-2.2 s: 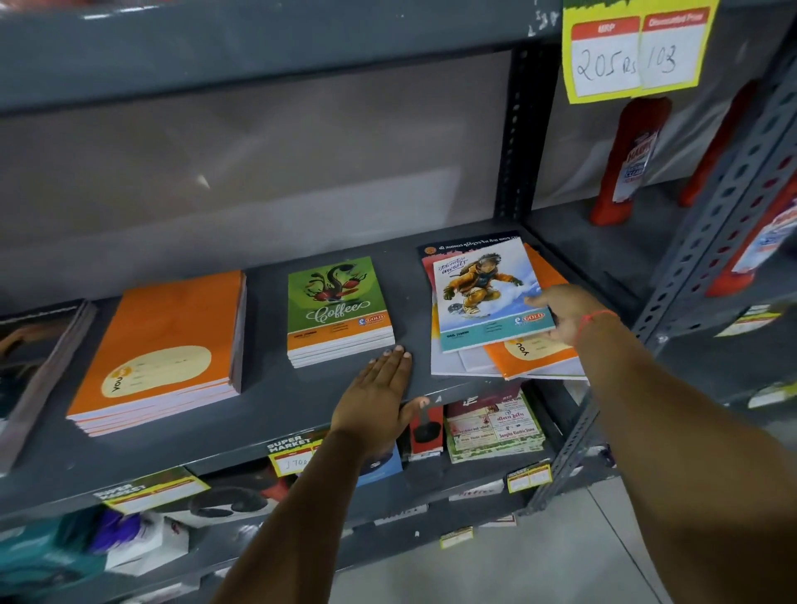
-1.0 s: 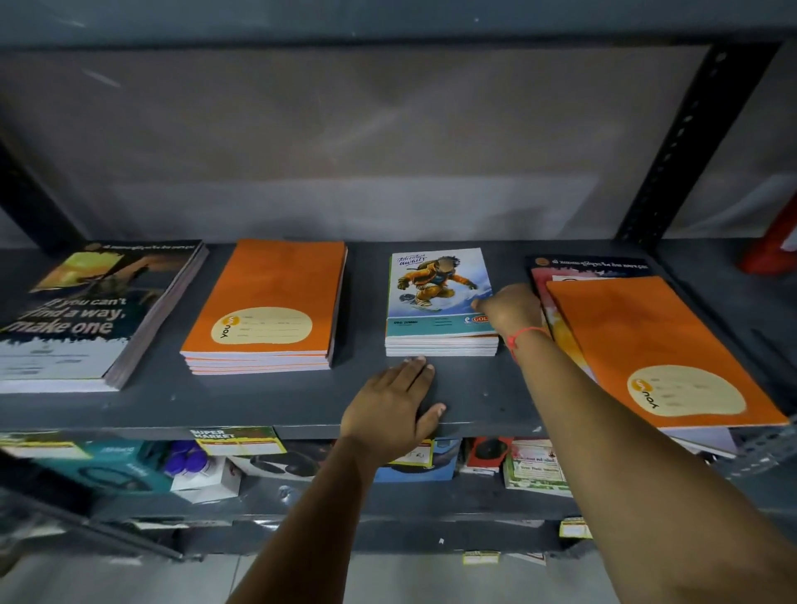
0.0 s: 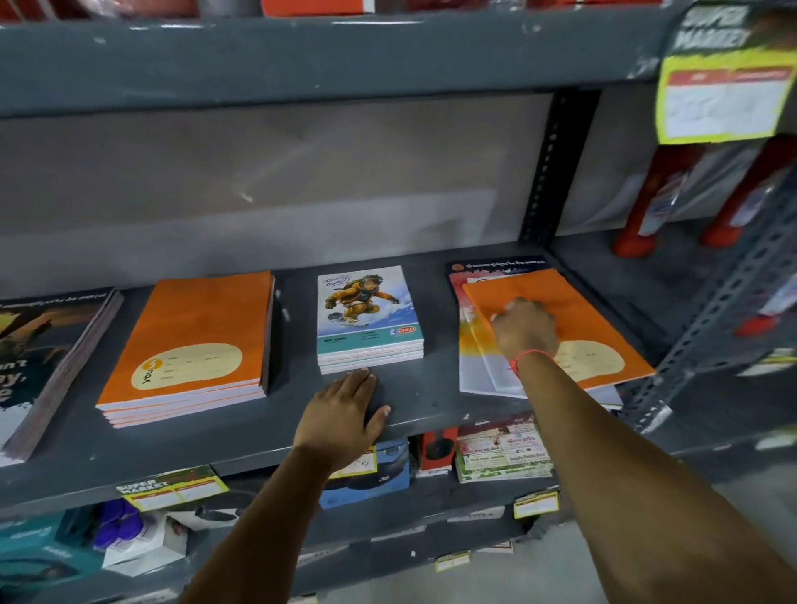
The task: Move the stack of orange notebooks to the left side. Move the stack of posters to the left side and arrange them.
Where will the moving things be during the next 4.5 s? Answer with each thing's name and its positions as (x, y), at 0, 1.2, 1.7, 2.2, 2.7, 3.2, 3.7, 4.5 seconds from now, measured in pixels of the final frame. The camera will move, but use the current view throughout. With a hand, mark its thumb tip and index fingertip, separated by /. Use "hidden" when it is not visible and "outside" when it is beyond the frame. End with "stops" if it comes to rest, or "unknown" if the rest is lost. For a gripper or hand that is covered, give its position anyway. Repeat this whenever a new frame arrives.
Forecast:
orange notebook: (557, 324) (549, 327) (541, 306) (272, 282) (192, 332) (192, 335) (197, 343) (197, 343)
'Present is a gift' notebook: (483, 336) (483, 336) (483, 336) (483, 336) (483, 336) (483, 336) (483, 336) (534, 324)
left hand: (388, 406)/(376, 369) (522, 374)/(520, 371) (494, 359)/(500, 349) (204, 349)/(212, 340) (113, 389)/(129, 382) (133, 367)/(128, 367) (458, 346)/(457, 346) (492, 355)/(481, 349)
right hand: (499, 311)/(508, 315) (622, 369)/(625, 373) (611, 339)/(634, 336) (338, 302)/(338, 297) (242, 345)/(245, 350) (263, 323)/(279, 322) (517, 309)/(516, 308) (598, 337)/(607, 340)

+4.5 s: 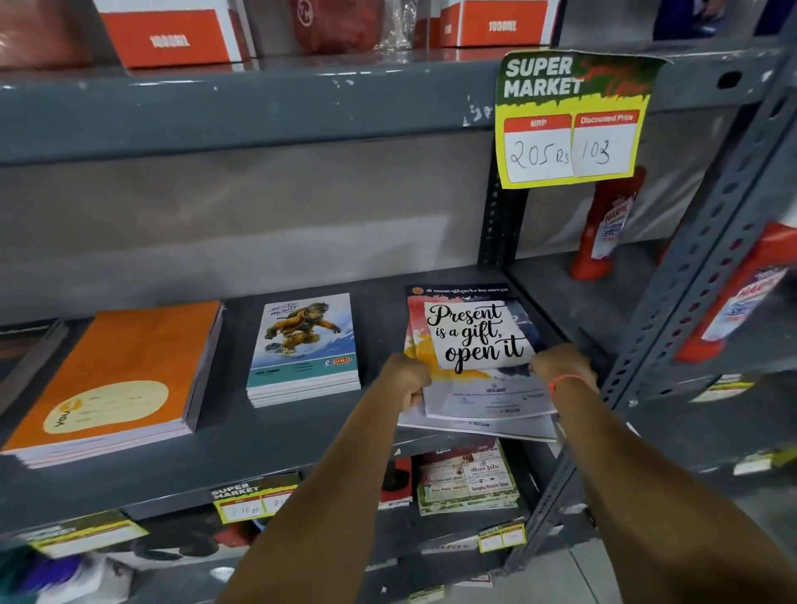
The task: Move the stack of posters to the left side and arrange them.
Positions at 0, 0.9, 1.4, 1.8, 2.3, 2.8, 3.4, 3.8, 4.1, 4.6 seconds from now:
'Present is a gift' notebook: (479, 352) (166, 325) outside outside outside stops
'Present is a gift' notebook: (473, 425) (473, 425) (473, 425) (473, 425) (473, 425) (476, 355) (479, 346) (376, 292) (174, 321) outside
left hand: (428, 387)/(422, 379) (10, 392)/outside outside outside (86, 356)/(80, 370) (406, 393)/(398, 398) (403, 388)/(398, 374) unknown
right hand: (540, 366)/(552, 368) (196, 336)/(188, 337) outside outside (162, 334)/(170, 326) (492, 377)/(500, 377) (547, 397)/(550, 402) (423, 330)/(420, 316) (173, 374)/(168, 361) outside

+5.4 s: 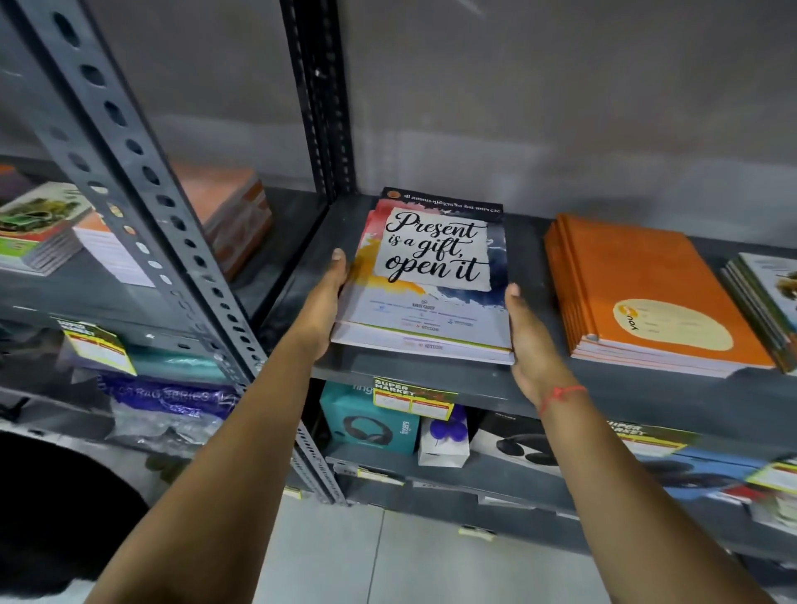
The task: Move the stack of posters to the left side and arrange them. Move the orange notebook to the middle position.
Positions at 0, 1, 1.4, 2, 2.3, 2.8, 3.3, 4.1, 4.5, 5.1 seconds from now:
left hand: (346, 252)/(370, 265) (361, 339)/(342, 290) (365, 322)/(343, 285) (357, 317)/(341, 287) (357, 319)/(343, 288) (467, 314)/(458, 276) (612, 307)/(588, 310) (600, 347)/(576, 306) (598, 342)/(570, 308) (602, 340)/(575, 306)
right hand: (506, 277)/(486, 281) (459, 349)/(506, 294) (460, 337)/(504, 292) (471, 333)/(505, 294) (470, 335)/(502, 298) (648, 346)/(647, 316) (791, 311)/(721, 311) (720, 367)/(730, 315) (717, 362)/(726, 318) (723, 359)/(731, 319)

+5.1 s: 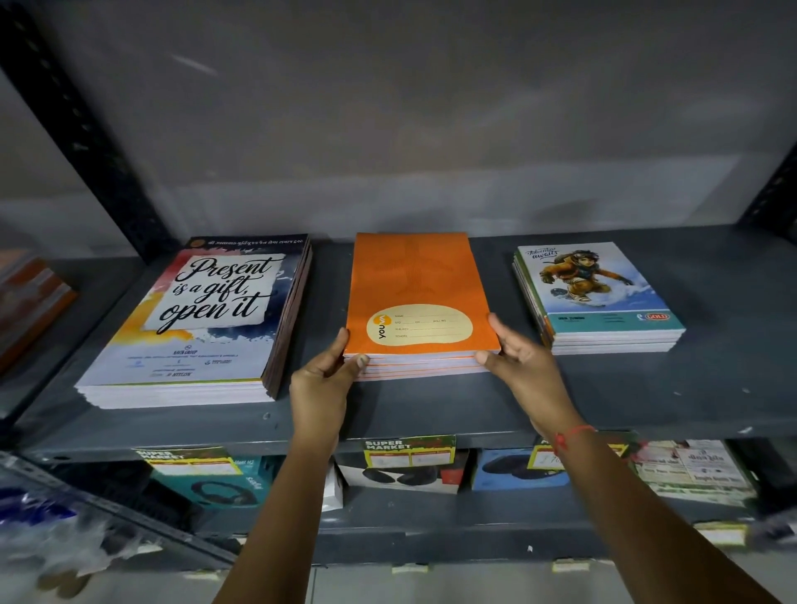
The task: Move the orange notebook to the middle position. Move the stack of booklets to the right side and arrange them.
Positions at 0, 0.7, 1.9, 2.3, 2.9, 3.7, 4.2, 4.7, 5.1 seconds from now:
small snowboarder booklet: (594, 286) (594, 286) (565, 289) stops
left hand: (361, 360)/(342, 330) (571, 329)/(524, 295) (581, 328)/(541, 310) (574, 303)/(582, 304) (571, 338)/(536, 307) (572, 339)/(539, 305) (568, 346)/(536, 302) (570, 345)/(542, 303) (568, 331)/(536, 304)
right hand: (475, 355)/(488, 313) (702, 317)/(711, 301) (662, 326)/(655, 301) (665, 309)/(643, 301) (652, 333)/(648, 303) (656, 336)/(652, 303) (649, 346)/(651, 305) (651, 345)/(647, 306) (665, 324)/(659, 301)

